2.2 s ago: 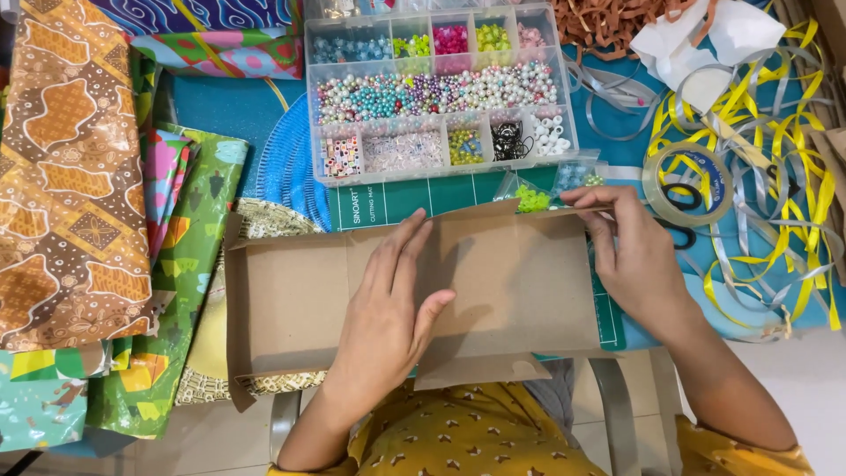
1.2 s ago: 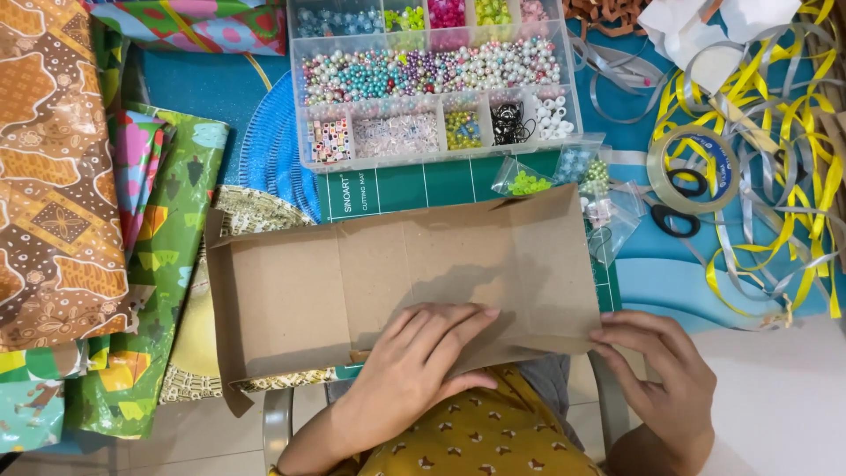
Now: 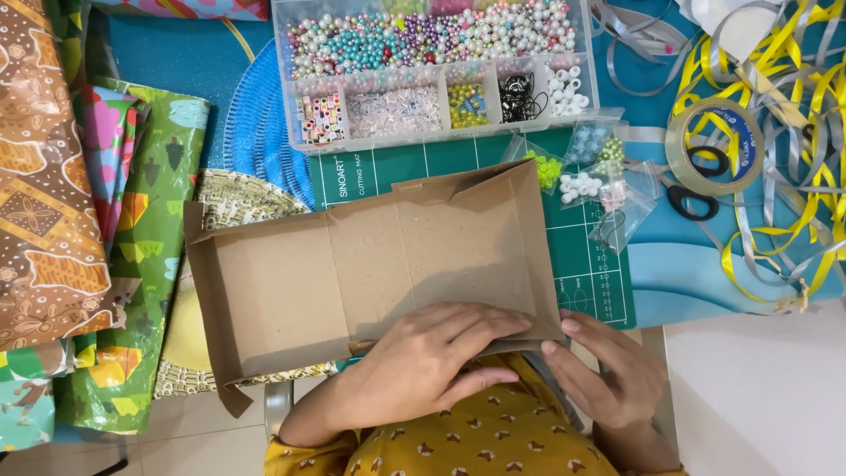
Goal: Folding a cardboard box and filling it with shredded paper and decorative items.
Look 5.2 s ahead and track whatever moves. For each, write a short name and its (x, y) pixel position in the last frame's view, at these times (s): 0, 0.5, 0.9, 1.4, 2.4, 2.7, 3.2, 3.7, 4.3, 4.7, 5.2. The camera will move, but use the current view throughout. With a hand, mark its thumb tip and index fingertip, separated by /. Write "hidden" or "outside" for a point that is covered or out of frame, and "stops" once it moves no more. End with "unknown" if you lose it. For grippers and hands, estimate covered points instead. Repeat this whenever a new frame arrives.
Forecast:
brown cardboard box: (374, 274) (377, 271) (376, 270) (378, 270) (379, 275) (377, 276) (376, 278) (381, 282) (393, 276) (395, 266) (417, 258)
left hand: (516, 382)/(527, 326) (519, 372)/(543, 323) (515, 372)/(540, 327) (518, 375)/(546, 322) (503, 370)/(533, 333) (509, 357)/(545, 326) (522, 389)/(536, 336) (416, 381)/(410, 324) (360, 358)/(344, 356) (384, 365)/(381, 362) (428, 359)/(442, 345)
right hand: (549, 345)/(552, 341) (543, 347)/(548, 356) (538, 351)/(546, 362) (543, 353)/(551, 365) (539, 363)/(552, 367) (540, 364)/(546, 364) (539, 353)/(555, 345) (539, 350)/(546, 329) (483, 349)/(477, 349) (466, 368)/(461, 359) (463, 373)/(462, 375)

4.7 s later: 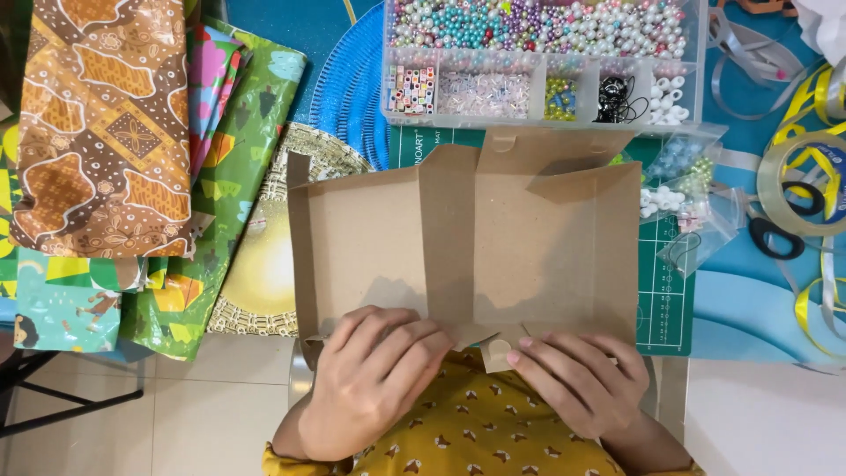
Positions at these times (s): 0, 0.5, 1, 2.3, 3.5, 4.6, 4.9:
brown cardboard box: (465, 249) (491, 244) (488, 241) (492, 240) (493, 246) (495, 269) (500, 267)
left hand: (445, 342)/(442, 339) (494, 344)/(509, 333) (504, 349)/(503, 326) (497, 353)/(521, 332) (368, 334)/(357, 319) (330, 400)/(365, 382) (313, 389)/(355, 395)
right hand: (517, 362)/(514, 352) (515, 367)/(514, 368) (505, 358)/(511, 358) (520, 353)/(527, 343) (492, 345)/(506, 337) (380, 437)/(369, 402) (392, 420)/(390, 395)

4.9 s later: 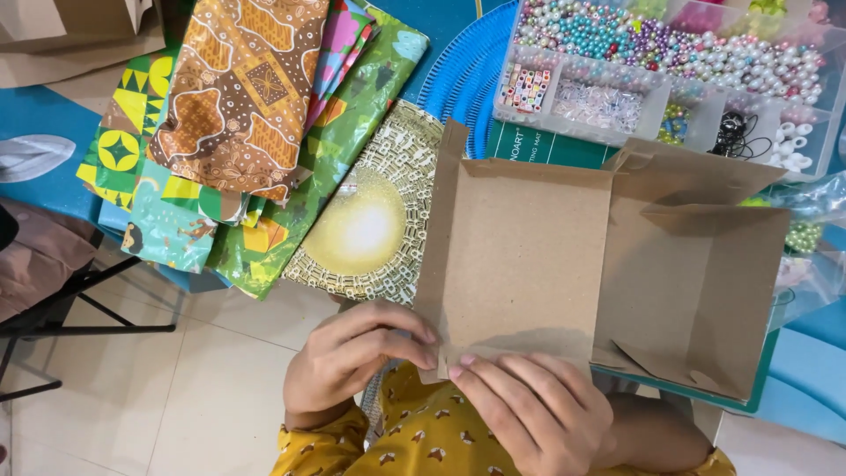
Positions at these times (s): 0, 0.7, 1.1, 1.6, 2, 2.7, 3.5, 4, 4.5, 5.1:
brown cardboard box: (598, 267) (600, 269) (599, 271) (605, 273) (607, 271) (595, 261) (566, 230) (680, 232) (696, 230) (651, 227)
left hand: (395, 341)/(427, 358) (432, 341)/(441, 337) (441, 359)/(459, 345) (456, 390)/(474, 339) (454, 357)/(478, 329) (400, 307)/(453, 326) (479, 248)/(495, 214) (645, 444)/(624, 333) (541, 328)/(556, 325) (571, 333)/(588, 324)
right hand: (456, 391)/(458, 368) (453, 379)/(463, 394) (454, 379)/(463, 388) (460, 389)/(472, 397) (474, 381)/(461, 365) (615, 340)/(632, 337) (642, 166)/(690, 167) (809, 269)/outside (827, 313)/outside (654, 338)/(653, 333)

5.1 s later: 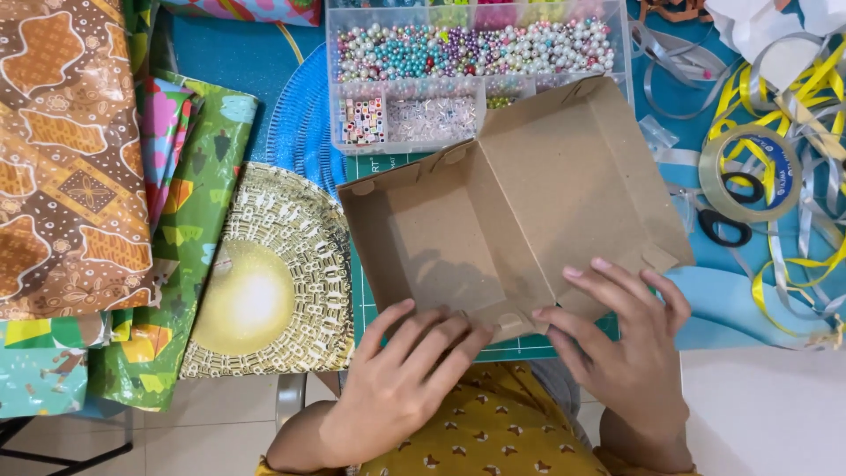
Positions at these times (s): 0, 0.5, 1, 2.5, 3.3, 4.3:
brown cardboard box: (509, 218) (530, 225) (520, 228) (508, 226) (507, 223) (500, 223)
left hand: (465, 343)/(479, 329) (451, 374)/(467, 367) (469, 349)/(492, 334) (507, 336)/(503, 318) (501, 322)/(512, 316) (472, 331)/(495, 317)
right hand: (548, 317)/(545, 313) (573, 279)/(574, 283) (527, 320)/(519, 316) (509, 345)/(519, 345) (511, 341)/(519, 345) (512, 316)/(519, 320)

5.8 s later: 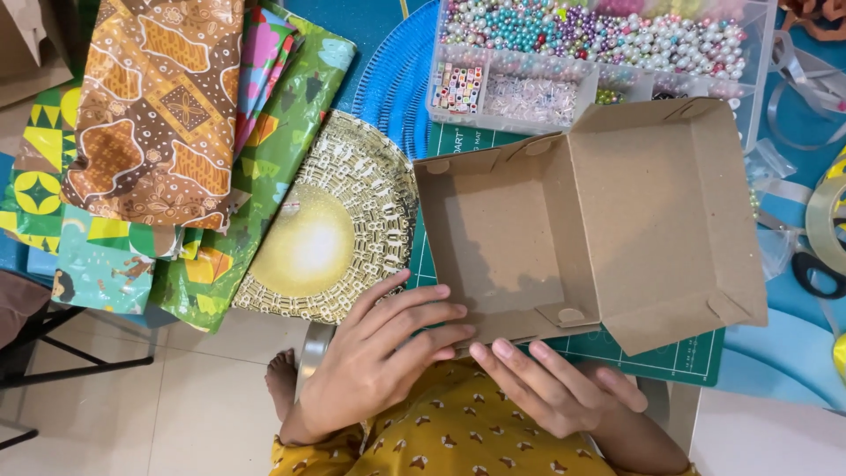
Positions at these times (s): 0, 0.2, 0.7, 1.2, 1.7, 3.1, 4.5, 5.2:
brown cardboard box: (582, 227) (581, 228) (582, 230) (580, 228) (580, 227) (546, 249) (549, 235) (538, 237)
left hand: (460, 352)/(467, 329) (466, 353)/(472, 326) (453, 350)/(471, 333) (483, 398)/(475, 337) (465, 349)/(477, 327) (501, 397)/(515, 356) (635, 380)/(657, 356) (641, 378)/(676, 356)
right hand: (495, 379)/(482, 347) (484, 388)/(484, 365) (473, 376)/(479, 354) (488, 372)/(484, 351) (483, 351)/(500, 327) (717, 357)/(688, 351) (681, 390)/(661, 352) (634, 367)/(652, 383)

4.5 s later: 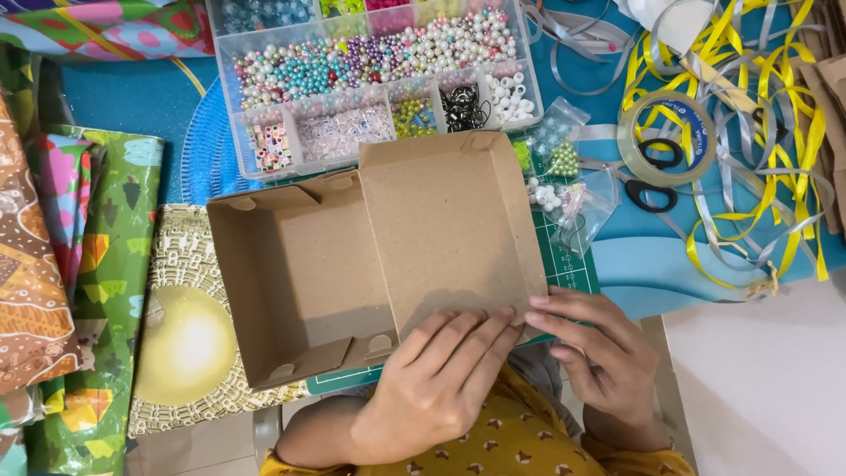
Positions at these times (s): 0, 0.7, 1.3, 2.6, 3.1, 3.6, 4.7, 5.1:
brown cardboard box: (381, 258) (377, 261) (376, 261) (399, 270) (402, 192) (398, 202) (387, 166) (387, 166)
left hand: (492, 362)/(517, 328) (498, 358)/(522, 326) (494, 356)/(517, 336) (282, 363)/(270, 308) (372, 354)/(353, 339) (325, 333)/(325, 304) (394, 360)/(367, 313) (244, 234)/(251, 118)
right hand: (552, 349)/(530, 319) (524, 338)/(539, 348) (529, 353)/(535, 347) (603, 225)/(569, 225) (496, 38)/(470, 33) outside unknown

